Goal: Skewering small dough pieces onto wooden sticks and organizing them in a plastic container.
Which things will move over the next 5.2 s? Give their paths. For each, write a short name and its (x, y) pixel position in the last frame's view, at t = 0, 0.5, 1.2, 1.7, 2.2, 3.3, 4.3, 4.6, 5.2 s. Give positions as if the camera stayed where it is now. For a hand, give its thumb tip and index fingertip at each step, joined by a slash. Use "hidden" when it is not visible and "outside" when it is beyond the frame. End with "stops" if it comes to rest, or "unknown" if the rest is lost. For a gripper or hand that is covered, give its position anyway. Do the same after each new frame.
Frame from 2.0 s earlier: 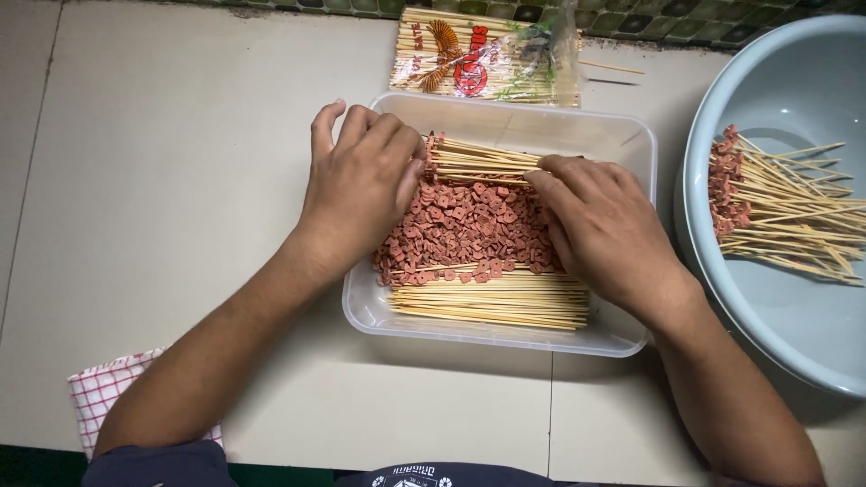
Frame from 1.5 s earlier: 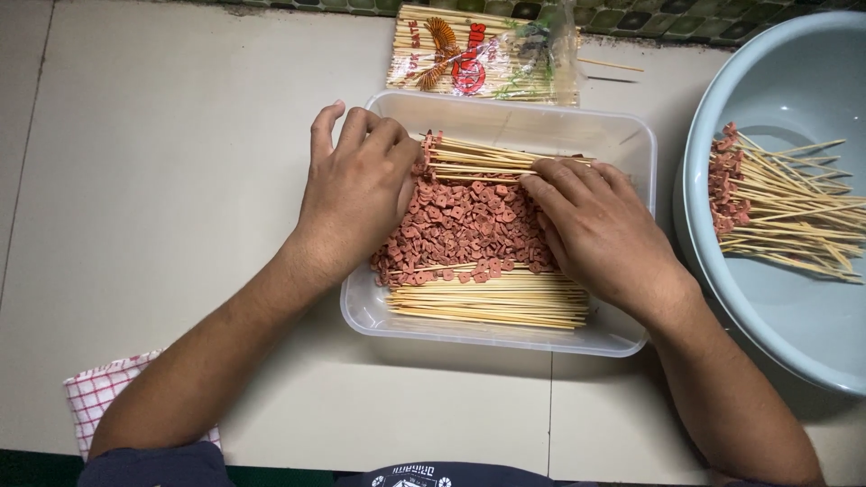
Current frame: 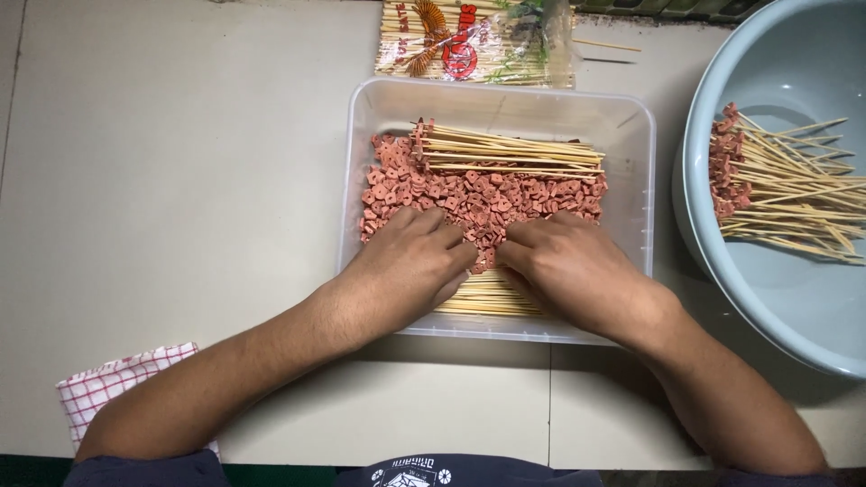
wooden skewer: hidden hidden hidden (490, 260) (517, 234) (537, 248) (540, 247) (556, 241) (551, 237)
left hand: (459, 274)/(457, 259) (450, 285)/(450, 265) (446, 278)/(445, 261) (451, 264)/(447, 251) (441, 225)/(439, 200) (459, 262)/(464, 243) (456, 261)/(458, 249) (461, 233)/(466, 223) (477, 245)/(485, 219)
right hand: (515, 269)/(511, 264) (512, 276)/(509, 270) (520, 271)/(515, 268) (531, 265)/(519, 257) (549, 235)/(550, 235) (566, 255)/(564, 251) (567, 257)/(564, 250) (582, 253)/(576, 232) (573, 245)/(570, 231)

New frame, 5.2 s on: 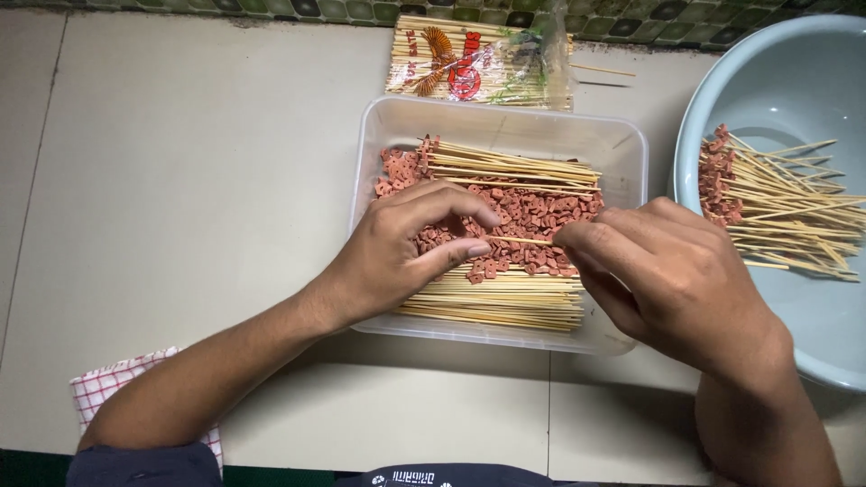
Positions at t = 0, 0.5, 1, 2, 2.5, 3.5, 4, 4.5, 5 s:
wooden skewer: (552, 242) (545, 240) (539, 244) (535, 232) (522, 169) hidden hidden hidden hidden
small pink dough piece: (486, 237) (484, 235) (493, 241) (480, 227) (423, 155) hidden hidden hidden hidden
left hand: (480, 249)/(488, 224) (480, 247)/(488, 222) (486, 250)/(492, 228) (464, 227)/(467, 223) (406, 155)/(407, 153) (405, 157)/(402, 137) (436, 163)/(441, 139) (471, 170)/(488, 150) (474, 166)/(475, 158)
right hand: (574, 249)/(570, 236) (573, 246)/(564, 236) (563, 249)/(554, 236) (567, 242)/(550, 222) (587, 198)/(583, 188) (546, 200)/(538, 159) (545, 188)/(530, 151) (534, 180)/(514, 154) (538, 191)/(516, 156)

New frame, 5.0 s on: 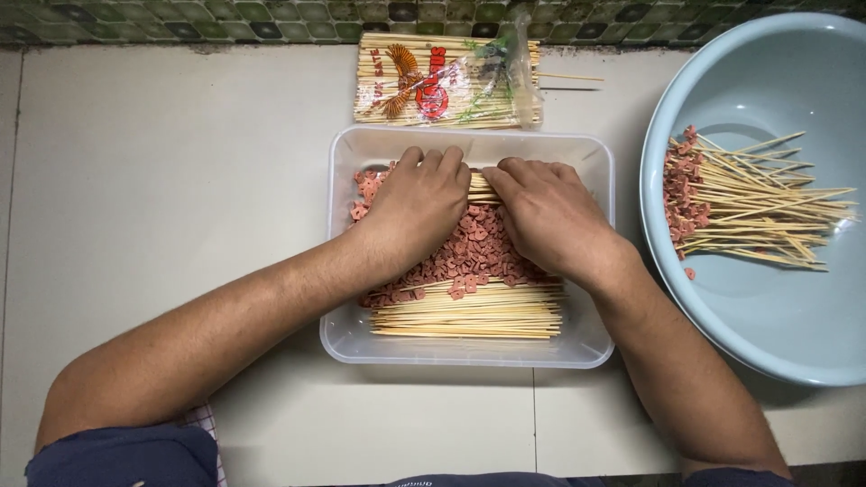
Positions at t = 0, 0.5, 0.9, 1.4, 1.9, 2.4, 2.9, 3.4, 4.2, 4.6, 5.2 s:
bundle of dough-tipped wooden skewers: (482, 187) (481, 192) (481, 195) (482, 207) (582, 244) (726, 278) (804, 260) (769, 222) (743, 216) (755, 213) (755, 213)
left hand: (449, 187)/(450, 178) (447, 194)/(448, 178) (440, 192)/(446, 177) (432, 189)/(438, 189) (512, 220)/(515, 224) (647, 241)/(656, 246) (755, 242)/(749, 227) (716, 214)/(726, 202) (706, 250)/(739, 183) (723, 263)/(784, 192) (638, 281)/(659, 221)
right hand: (512, 207)/(489, 175) (516, 210)/(501, 185) (515, 205)/(507, 193) (518, 215)/(508, 200) (609, 255)/(603, 234) (763, 296)/(759, 274) (858, 297)/(855, 252) (827, 254)/(820, 229) (791, 256)/(801, 216) (801, 268)/(825, 224) (695, 276)/(700, 232)

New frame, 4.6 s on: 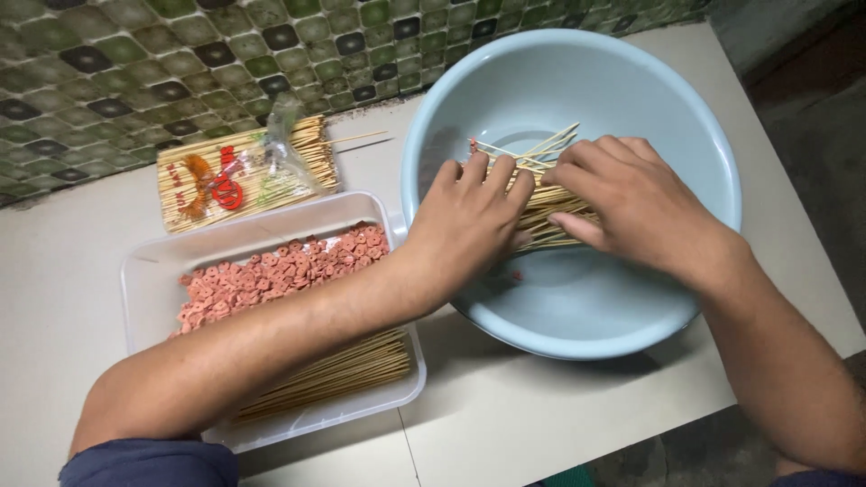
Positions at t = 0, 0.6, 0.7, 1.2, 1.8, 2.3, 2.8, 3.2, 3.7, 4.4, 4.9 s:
wooden skewer: hidden hidden hidden hidden hidden hidden hidden hidden (326, 298) (346, 287) (345, 288)
left hand: (516, 236)/(518, 173) (415, 278)/(396, 231) (381, 285)/(356, 240) (324, 335)/(297, 297) (330, 364)/(324, 345) (317, 370)/(312, 352) (323, 386)/(318, 364) (323, 377)/(315, 366) (287, 313)/(279, 306) (286, 329)/(291, 309) (284, 331)/(295, 318)
right hand: (562, 220)/(558, 184) (439, 261)/(420, 229) (407, 271)/(384, 242) (323, 320)/(306, 297) (370, 347)/(367, 340) (372, 352)/(377, 342) (380, 353)/(381, 341) (376, 339)/(378, 338) (339, 299)/(334, 292) (357, 286)/(357, 285) (358, 289)/(354, 286)

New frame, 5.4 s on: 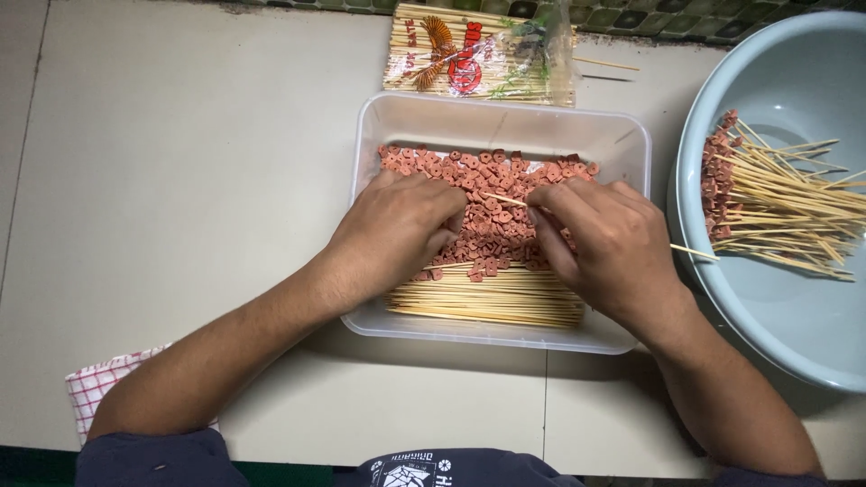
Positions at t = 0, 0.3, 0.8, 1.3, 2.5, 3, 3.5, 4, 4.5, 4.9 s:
wooden skewer: (528, 206) (536, 222) (532, 228) (524, 229) (525, 197) (506, 180) (506, 168) (509, 156) stops
small pink dough piece: hidden (481, 212) (483, 217) (487, 223) (443, 182) (426, 176) (432, 143) stops
left hand: (445, 239)/(455, 224) (467, 224)/(478, 206) (481, 235)/(482, 210) (484, 242)/(486, 217) (429, 185)/(424, 178) (416, 173)/(412, 172) (411, 170)/(406, 165) (411, 170)/(405, 164) (446, 248)/(446, 231) (442, 283)/(440, 262)
right hand: (536, 209)/(534, 201) (552, 222)/(548, 220) (547, 231)/(541, 223) (540, 231)/(535, 226) (568, 204)/(552, 194) (543, 214)/(534, 199) (539, 220)/(524, 184) (543, 210)/(539, 173) (531, 242)/(533, 231) (514, 277)/(514, 274)

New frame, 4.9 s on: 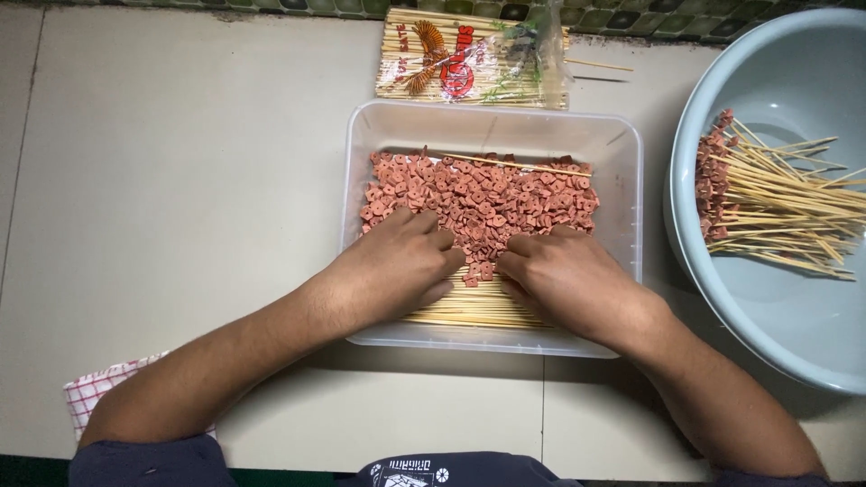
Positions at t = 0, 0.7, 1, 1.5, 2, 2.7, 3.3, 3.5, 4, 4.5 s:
wooden skewer: hidden hidden (490, 271) (528, 242) (534, 246) (525, 258) (533, 256) (535, 250) (536, 244) (538, 240)
small pink dough piece: hidden hidden hidden hidden hidden hidden (471, 239) (475, 231) (484, 231) (489, 231)
left hand: (442, 287)/(441, 266) (438, 291)/(441, 272) (451, 268)/(447, 252) (443, 226)/(437, 214) (456, 230)/(450, 219) (438, 268)/(447, 230) (455, 239)/(459, 232) (464, 233)/(461, 229) (468, 238)/(460, 237) (476, 241)/(494, 217)
right hand: (515, 281)/(515, 277) (514, 293)/(509, 286) (519, 281)/(515, 268) (571, 248)/(578, 246) (567, 245)/(566, 250) (546, 261)/(544, 257) (551, 261)/(550, 253) (552, 253)/(551, 248) (552, 248)/(553, 245) (555, 241)/(553, 236)

